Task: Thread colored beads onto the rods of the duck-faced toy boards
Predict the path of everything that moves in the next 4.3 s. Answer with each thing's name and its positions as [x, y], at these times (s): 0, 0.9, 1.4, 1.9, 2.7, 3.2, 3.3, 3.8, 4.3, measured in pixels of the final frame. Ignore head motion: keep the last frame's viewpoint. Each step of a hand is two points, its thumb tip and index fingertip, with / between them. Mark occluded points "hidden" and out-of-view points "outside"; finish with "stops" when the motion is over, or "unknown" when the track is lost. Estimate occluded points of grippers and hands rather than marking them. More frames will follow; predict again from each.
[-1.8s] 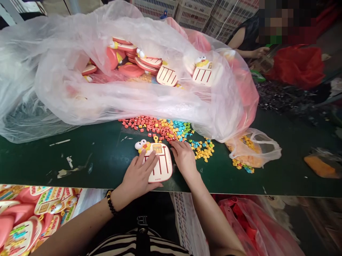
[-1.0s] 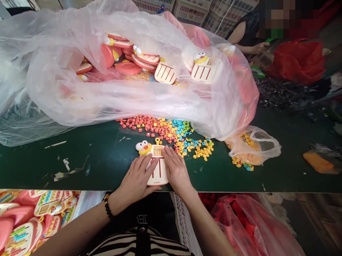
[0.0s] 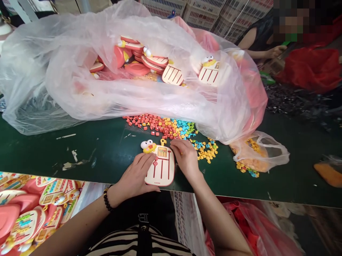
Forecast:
duck-faced toy board: [159, 165] [159, 166] [159, 167] [159, 165] [158, 164] [159, 162] [157, 162] [153, 163] [152, 162]
left hand: [160, 190]/[157, 156] [161, 191]/[159, 161] [160, 187]/[153, 176] [159, 187]/[153, 173] [157, 181]/[153, 160] [166, 186]/[168, 164] [166, 184]/[167, 163] [162, 181]/[162, 163] [161, 179]/[156, 160]
right hand: [171, 144]/[167, 144] [167, 171]/[163, 159] [156, 164]/[151, 161] [147, 156]/[145, 158] [154, 158]/[148, 156] [187, 154]/[186, 152] [189, 148]/[187, 146] [167, 143]/[163, 141] [162, 161]/[159, 149]

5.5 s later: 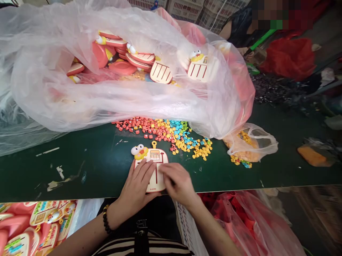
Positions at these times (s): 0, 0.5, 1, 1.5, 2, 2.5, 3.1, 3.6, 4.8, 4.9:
yellow bead: hidden hidden hidden hidden [168, 155] [151, 172] [150, 178] [149, 184] stops
left hand: [158, 189]/[156, 165] [158, 188]/[159, 171] [158, 188]/[159, 172] [158, 188]/[158, 171] [159, 188]/[159, 171] [156, 185]/[150, 161] [158, 188]/[155, 166] [158, 188]/[154, 165] [157, 189]/[155, 168] [157, 188]/[155, 168]
right hand: [170, 170]/[160, 163] [177, 144]/[176, 137] [177, 145]/[175, 147] [162, 156]/[158, 150] [165, 157]/[161, 152] [153, 175]/[146, 168] [163, 156]/[158, 148] [163, 159]/[158, 151] [179, 143]/[175, 141] [183, 142]/[180, 141]

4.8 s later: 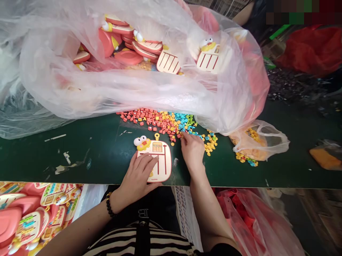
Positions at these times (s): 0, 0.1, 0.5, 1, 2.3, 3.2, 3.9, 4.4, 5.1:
blue bead: hidden hidden hidden hidden hidden hidden [158, 162] [159, 166] [157, 169]
right hand: [183, 136]/[179, 135] [188, 136]/[184, 135] [185, 137]/[183, 134] [173, 138]/[172, 138] [179, 137]/[176, 135] [166, 146]/[159, 145] [165, 155]/[158, 154] [165, 151]/[161, 147] [178, 128]/[175, 124]

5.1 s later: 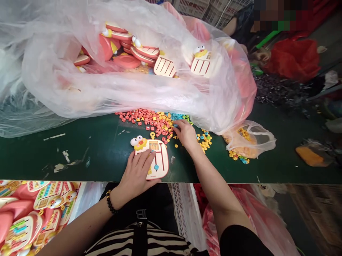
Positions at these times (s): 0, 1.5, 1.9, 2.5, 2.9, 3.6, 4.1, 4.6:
blue bead: [175, 126] [164, 139] [153, 150] hidden hidden hidden hidden [153, 151]
blue bead: hidden hidden hidden [159, 142] [162, 142] [161, 153] [161, 153] [162, 162]
left hand: [159, 176]/[155, 153] [166, 168]/[157, 142] [163, 169]/[156, 147] [159, 172]/[155, 151] [154, 175]/[158, 153] [157, 176]/[160, 155] [157, 175]/[158, 156] [157, 173]/[157, 155]
right hand: [175, 127]/[172, 123] [163, 141]/[161, 138] [162, 139]/[156, 141] [160, 142]/[156, 143] [162, 143]/[159, 143] [165, 143]/[162, 140] [162, 142]/[158, 140] [161, 162]/[159, 148]

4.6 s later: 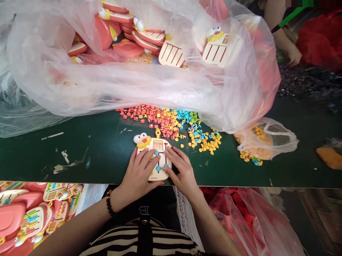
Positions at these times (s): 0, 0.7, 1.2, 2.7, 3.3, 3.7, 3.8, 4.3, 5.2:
blue bead: [157, 153] [159, 166] stops
blue bead: [166, 166] [162, 163] [159, 161] stops
right hand: [165, 166]/[163, 150] [167, 160]/[160, 157] [178, 148]/[174, 145] [167, 156]/[161, 147] [187, 124]/[184, 123] [164, 154]/[158, 150] [165, 154]/[158, 146] [166, 148]/[158, 144] [162, 147]/[157, 142]

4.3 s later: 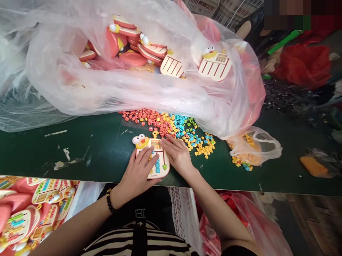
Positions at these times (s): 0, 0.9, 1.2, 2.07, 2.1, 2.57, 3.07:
green bead: hidden hidden [190, 125] [164, 152] stops
yellow bead: [174, 150] [174, 150] [174, 150] [174, 150] [174, 150] [177, 148] [168, 142]
right hand: [164, 149]/[157, 144] [161, 147]/[156, 143] [187, 128]/[182, 127] [178, 149]/[175, 145] [177, 149]/[174, 147] [179, 145]/[176, 147] [168, 142]/[167, 141]

